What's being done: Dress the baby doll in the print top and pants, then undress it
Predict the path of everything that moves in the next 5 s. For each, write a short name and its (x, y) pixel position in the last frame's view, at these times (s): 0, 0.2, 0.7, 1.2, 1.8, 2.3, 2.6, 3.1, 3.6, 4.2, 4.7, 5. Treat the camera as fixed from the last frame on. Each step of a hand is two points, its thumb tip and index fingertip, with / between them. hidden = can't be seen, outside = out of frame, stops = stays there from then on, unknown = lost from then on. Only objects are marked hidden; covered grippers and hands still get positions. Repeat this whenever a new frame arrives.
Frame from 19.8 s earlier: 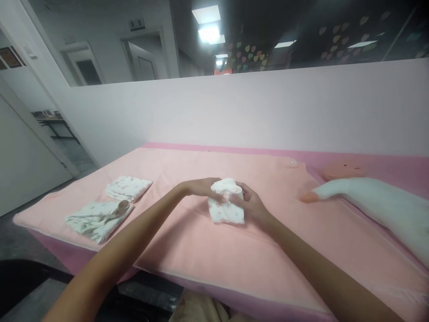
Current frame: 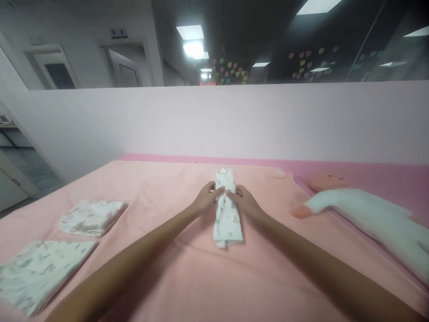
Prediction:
left hand: (225, 187)/(222, 189) (219, 184)/(217, 186) (216, 188)/(214, 183) unknown
right hand: (226, 192)/(229, 189) (224, 189)/(228, 183) (220, 192)/(226, 191) (221, 191)/(227, 193) (239, 193)/(240, 191) (223, 200)/(227, 194) (223, 199)/(225, 190) (223, 186)/(225, 185) (263, 183)/(266, 182) (256, 183)/(261, 185) (267, 181)/(270, 182) (266, 184)/(270, 183)

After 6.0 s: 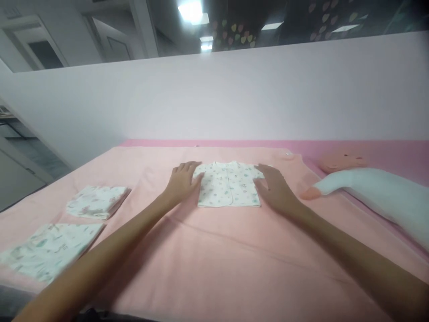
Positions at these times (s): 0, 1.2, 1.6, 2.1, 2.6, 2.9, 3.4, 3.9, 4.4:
left hand: (202, 174)/(202, 164) (202, 204)/(201, 202) (227, 197)/(219, 201) (178, 176)/(175, 178) (181, 187)/(178, 186) (182, 185)/(176, 190) (195, 178)/(196, 173) (212, 174)/(213, 164) (217, 171)/(216, 163)
right hand: (257, 179)/(256, 166) (257, 209)/(258, 207) (247, 201)/(246, 200) (249, 203)/(247, 200) (250, 205)/(247, 201) (250, 205)/(247, 202) (250, 205)/(247, 201) (249, 203)/(246, 200) (235, 206)/(241, 199)

